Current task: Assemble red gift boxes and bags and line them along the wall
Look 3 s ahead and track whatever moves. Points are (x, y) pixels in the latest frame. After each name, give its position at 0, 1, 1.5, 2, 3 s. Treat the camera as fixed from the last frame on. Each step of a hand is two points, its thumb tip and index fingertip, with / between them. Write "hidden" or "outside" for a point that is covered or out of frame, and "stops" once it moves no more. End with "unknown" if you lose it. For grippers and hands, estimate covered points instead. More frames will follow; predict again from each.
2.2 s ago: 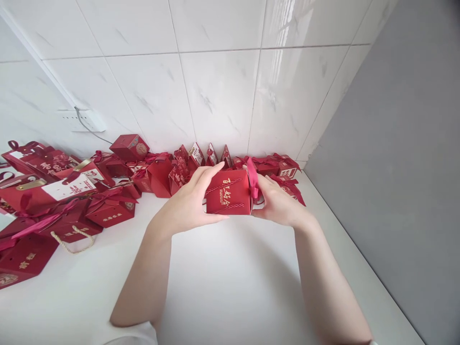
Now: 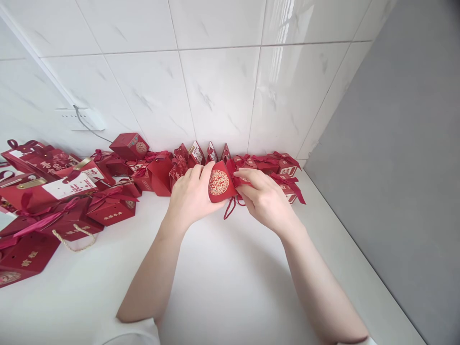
red hexagonal gift box with pink bow and gold lettering: (220, 183) (218, 178) (221, 174) (221, 178) (220, 193)
left hand: (225, 196)/(216, 163) (228, 191)/(209, 159) (207, 164)/(218, 173) (204, 165)/(223, 179) (207, 206)/(207, 164)
right hand: (245, 189)/(233, 193) (258, 177)/(252, 174) (238, 184)/(238, 163) (248, 176)/(239, 166) (238, 218)/(237, 167)

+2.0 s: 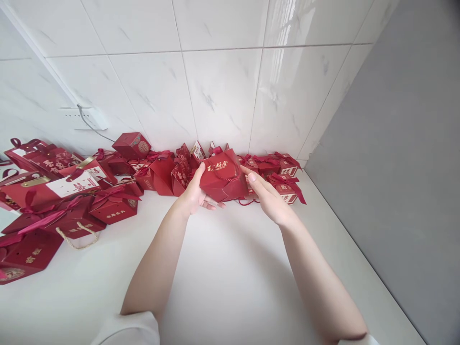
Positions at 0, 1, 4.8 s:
red hexagonal gift box with pink bow and gold lettering: (224, 177) (224, 191) hidden
left hand: (207, 164)/(225, 179) (210, 204)/(210, 163) outside
right hand: (250, 175)/(241, 165) (241, 216)/(240, 166) unknown

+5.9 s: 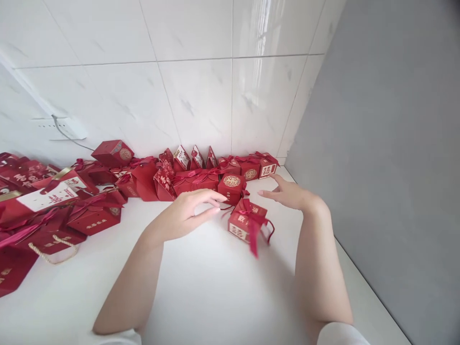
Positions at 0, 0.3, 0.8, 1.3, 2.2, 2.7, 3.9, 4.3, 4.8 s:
red gift box with white double-happiness panel and bow: (247, 221) (243, 232) (242, 232) (233, 224) (225, 224) (225, 234) (218, 229) (221, 223) (220, 224)
red hexagonal gift box with round gold emblem: (230, 187) (230, 187) (230, 187) (230, 187) (228, 190) (241, 182) stops
left hand: (220, 209)/(227, 201) (234, 214)/(237, 204) (234, 216)/(237, 211) (222, 212)/(218, 215) (227, 207)/(222, 205) (221, 225)/(214, 224) (196, 232)/(196, 236) (207, 202)/(204, 202) (226, 216)/(225, 210)
right hand: (259, 193)/(269, 175) (260, 197)/(263, 192) (247, 210)/(239, 207) (250, 206)/(248, 199) (235, 194)/(229, 198) (248, 198)/(245, 199) (240, 216)/(238, 204) (234, 207)/(245, 213) (234, 210)/(239, 214)

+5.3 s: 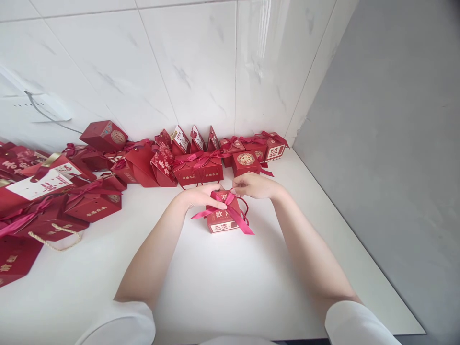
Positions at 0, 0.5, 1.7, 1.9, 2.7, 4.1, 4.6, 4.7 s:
red gift box with white double-happiness panel and bow: (224, 211) (223, 212) (223, 215) (222, 212) (231, 202) stops
left hand: (228, 209)/(226, 199) (220, 206)/(225, 190) (210, 214)/(199, 220) (206, 217)/(207, 209) (227, 215)/(217, 185) stops
right hand: (234, 191)/(241, 196) (244, 184)/(246, 191) (237, 229)/(221, 182) (235, 227)/(221, 180) (236, 206)/(236, 185) (248, 200)/(241, 186) stops

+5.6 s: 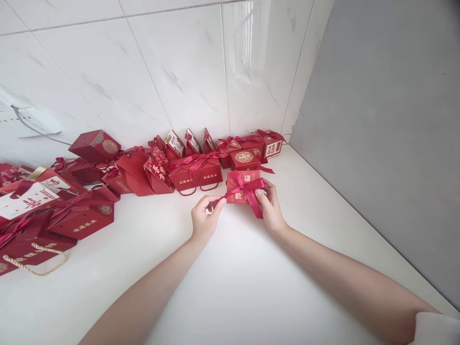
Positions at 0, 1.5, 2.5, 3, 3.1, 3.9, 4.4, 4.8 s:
red gift box with white double-happiness panel and bow: (244, 188) (244, 192) (229, 191) (237, 190) (237, 190) (229, 192) stops
left hand: (224, 200)/(222, 199) (210, 196)/(217, 198) (214, 196)/(214, 183) (217, 200)/(217, 180) (219, 201)/(217, 180) (212, 194)/(217, 183) (206, 193)/(222, 189) (208, 193)/(220, 188)
right hand: (257, 190)/(260, 180) (261, 192)/(257, 183) (254, 192)/(245, 180) (253, 195)/(244, 184) (254, 193)/(243, 184) (248, 199)/(240, 186) (245, 202)/(241, 186) (245, 202)/(241, 187)

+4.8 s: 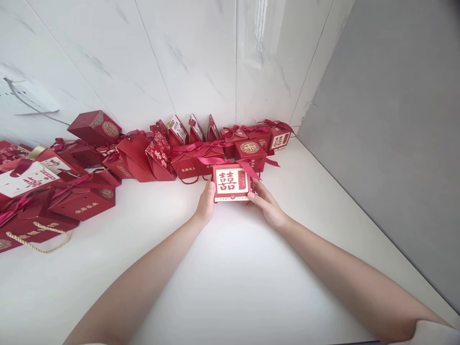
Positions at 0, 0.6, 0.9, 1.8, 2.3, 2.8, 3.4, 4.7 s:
left hand: (210, 182)/(222, 178) (210, 181)/(222, 177) (210, 182)/(222, 176) (208, 181)/(222, 180) (209, 180)/(222, 181) (214, 181)/(214, 170) (222, 185)/(219, 171) (215, 181)/(226, 175)
right hand: (248, 192)/(244, 177) (249, 192)/(246, 177) (249, 191)/(246, 177) (246, 192)/(245, 177) (245, 192)/(245, 177) (243, 194)/(253, 172) (248, 190)/(252, 173) (246, 191)/(245, 174)

